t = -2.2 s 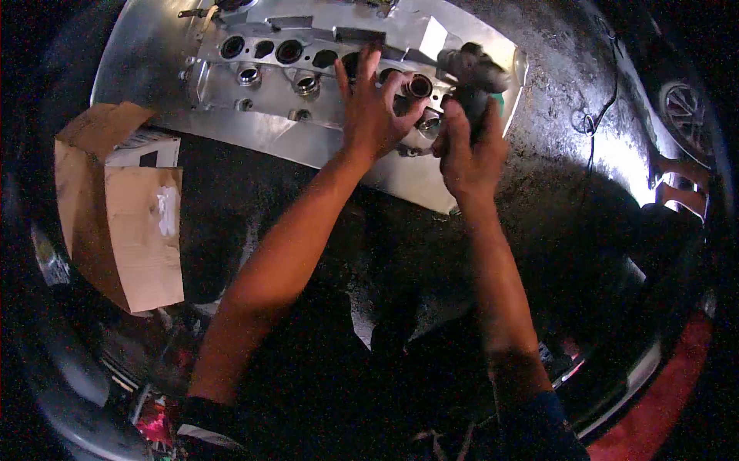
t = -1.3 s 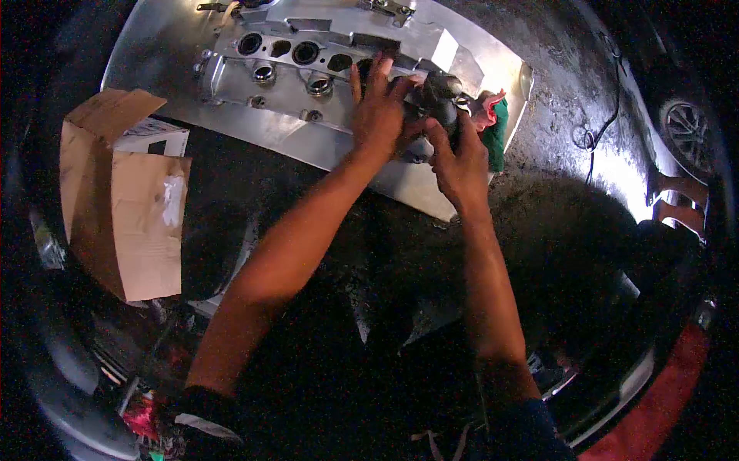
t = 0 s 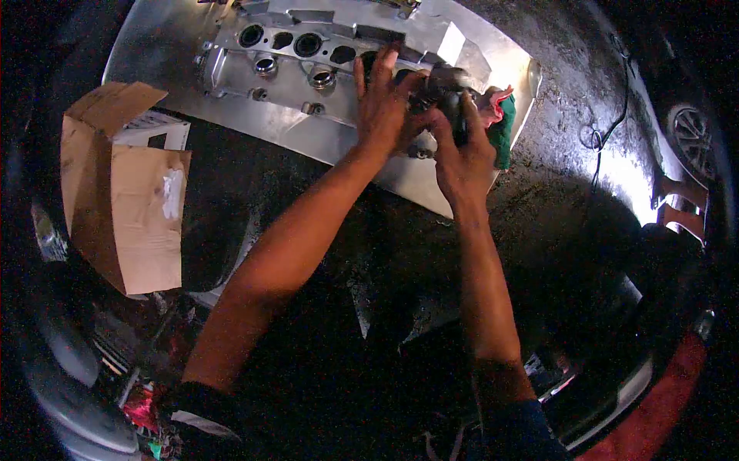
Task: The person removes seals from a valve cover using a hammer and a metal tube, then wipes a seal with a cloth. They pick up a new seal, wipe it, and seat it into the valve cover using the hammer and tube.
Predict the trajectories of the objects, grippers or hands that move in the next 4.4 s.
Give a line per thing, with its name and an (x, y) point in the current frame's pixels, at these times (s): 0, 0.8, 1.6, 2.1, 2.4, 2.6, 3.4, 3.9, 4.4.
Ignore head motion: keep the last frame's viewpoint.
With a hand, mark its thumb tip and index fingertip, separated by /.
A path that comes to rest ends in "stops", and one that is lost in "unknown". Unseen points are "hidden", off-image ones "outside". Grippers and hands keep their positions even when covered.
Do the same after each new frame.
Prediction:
ball-peen hammer with black handle: (448, 100) (449, 92) (495, 113) (475, 112) (458, 112) (476, 108) (497, 119) (471, 110) (504, 138)
short dark metal tube: (420, 95) (420, 92) (430, 91) (432, 90) (429, 93) (433, 92) stops
left hand: (437, 110)/(425, 73) (440, 112)/(426, 75) (441, 106)/(428, 71) (430, 86)/(431, 72) stops
right hand: (432, 114)/(462, 91) (436, 113)/(464, 93) (477, 122)/(502, 108) (458, 127)/(484, 108) (444, 128)/(472, 107) (454, 125)/(485, 103) (461, 132)/(492, 111) (453, 125)/(480, 111) (483, 147)/(507, 134)

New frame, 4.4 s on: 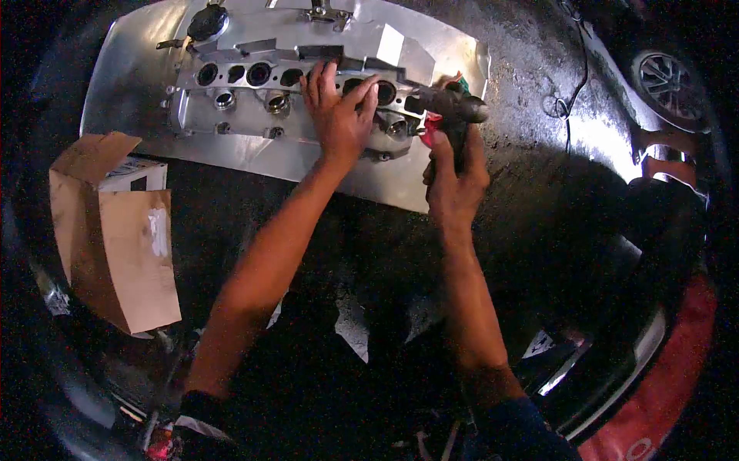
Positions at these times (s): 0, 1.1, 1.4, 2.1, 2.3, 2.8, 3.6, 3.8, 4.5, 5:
ball-peen hammer with black handle: (451, 123) (455, 130) (446, 127) (417, 100) (428, 97) (418, 96) (407, 89) (406, 92) (396, 99) (402, 102)
left hand: (380, 93)/(375, 78) (392, 106)/(380, 77) stops
right hand: (431, 136)/(456, 119) (439, 143)/(463, 126) (427, 142)/(454, 122) (403, 115)/(434, 86) (407, 116)/(438, 88) (403, 114)/(432, 91) (393, 107)/(421, 84) (393, 109)/(422, 86) (385, 116)/(410, 94) (388, 120)/(414, 99)

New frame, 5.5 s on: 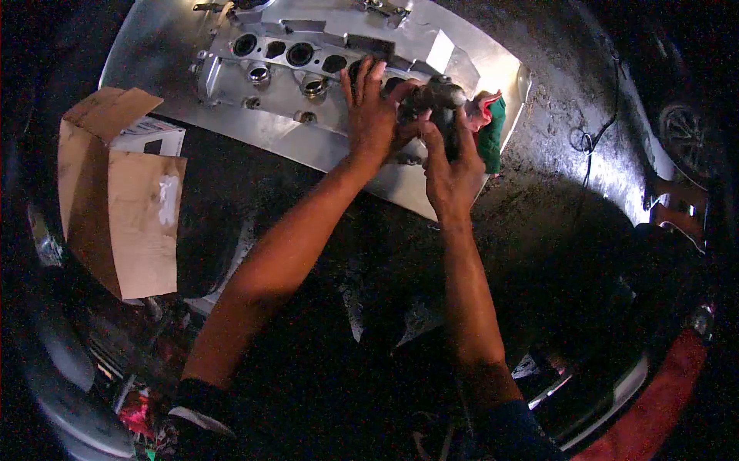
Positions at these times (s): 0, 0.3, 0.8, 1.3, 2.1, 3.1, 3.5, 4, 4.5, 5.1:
ball-peen hammer with black handle: (441, 111) (439, 105) (464, 110) (446, 112) (450, 108) (513, 155) (510, 160) (467, 126) (435, 110) (439, 105)
short dark metal tube: (412, 104) (413, 102) (419, 101) (413, 103) (416, 105) (369, 70) (418, 95) (420, 99) (409, 98) (411, 100)
left hand: (431, 121)/(414, 82) (428, 116)/(414, 83) (429, 114)/(416, 82) (431, 115)/(417, 86) (431, 116)/(419, 82) (389, 82)/(367, 59) (428, 109)/(415, 78) (432, 114)/(422, 82) (429, 120)/(414, 80) (428, 114)/(415, 80)
right hand: (425, 127)/(458, 106) (426, 124)/(454, 104) (437, 128)/(468, 103) (430, 126)/(457, 109) (433, 124)/(460, 102) (501, 165)/(512, 152) (498, 173)/(513, 157) (449, 144)/(472, 125) (423, 127)/(452, 99) (429, 122)/(455, 96)

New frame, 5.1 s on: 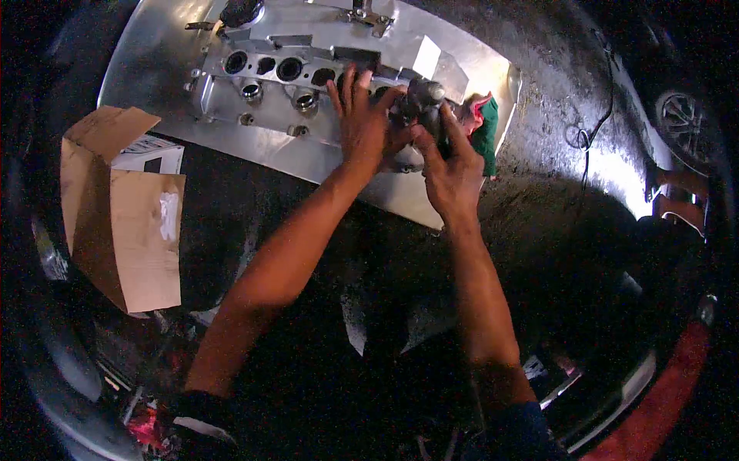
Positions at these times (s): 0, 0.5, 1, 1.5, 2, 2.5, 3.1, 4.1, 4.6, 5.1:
ball-peen hammer with black handle: (426, 112) (453, 112) (434, 104) (462, 118) (457, 121) (471, 172) (429, 194) (408, 197) (412, 144) (364, 76)
short dark metal tube: (400, 108) (408, 108) (408, 106) (410, 106) (413, 106) (409, 106) (349, 83) (352, 82) (347, 84) (345, 87)
left hand: (418, 122)/(403, 88) (421, 126)/(404, 89) (416, 121)/(393, 97) (421, 118)/(401, 88) (406, 109)/(411, 91) (416, 116)/(405, 85) (360, 97)/(342, 69) (357, 97)/(344, 72) (371, 99)/(336, 68) (357, 96)/(332, 76)
right hand: (416, 130)/(442, 102) (437, 129)/(459, 111) (421, 122)/(450, 99) (442, 135)/(472, 111) (434, 142)/(463, 114) (454, 192)/(480, 167) (417, 214)/(440, 187) (396, 220)/(418, 182) (397, 165)/(422, 140) (352, 97)/(381, 57)

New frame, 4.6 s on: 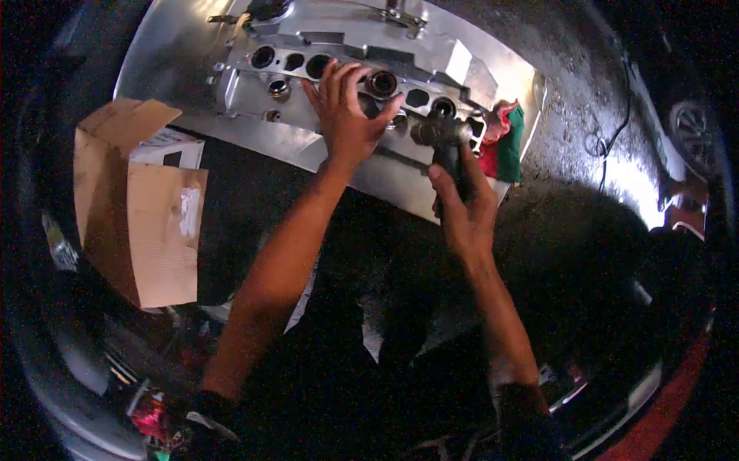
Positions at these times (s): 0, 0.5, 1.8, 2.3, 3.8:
ball-peen hammer with black handle: (445, 149) (399, 78) (391, 90) (402, 86) (406, 79)
right hand: (431, 170)/(454, 145) (387, 99)/(417, 60) (380, 113)/(406, 73) (385, 105)/(418, 72) (385, 100)/(418, 65)

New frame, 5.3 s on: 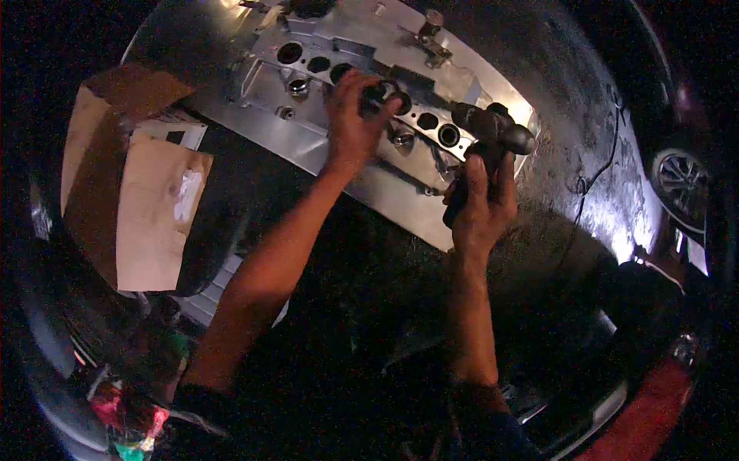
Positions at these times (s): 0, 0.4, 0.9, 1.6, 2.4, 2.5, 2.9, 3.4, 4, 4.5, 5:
ball-peen hammer with black handle: (486, 148) (492, 174) (476, 168) (465, 163) (435, 118) (434, 118) (438, 115) (434, 120) (459, 115) (461, 112) (438, 116)
short dark metal tube: (379, 93) (388, 95) (396, 103) stops
left hand: (396, 104)/(374, 80) (400, 110)/(383, 82) (406, 118)/(393, 92) (405, 116)/(396, 89) (403, 117)/(397, 92) (400, 116)/(396, 92) (392, 106)/(393, 91) (394, 105)/(397, 88) (398, 113)/(401, 92) stops
right hand: (473, 158)/(486, 143) (481, 182)/(486, 174) (462, 180)/(472, 168) (451, 175)/(469, 160) (422, 134)/(450, 105) (420, 133)/(450, 104) (424, 131)/(457, 103) (420, 139)/(450, 108) (433, 133)/(466, 101) (440, 130)/(471, 103) (422, 134)/(455, 98)

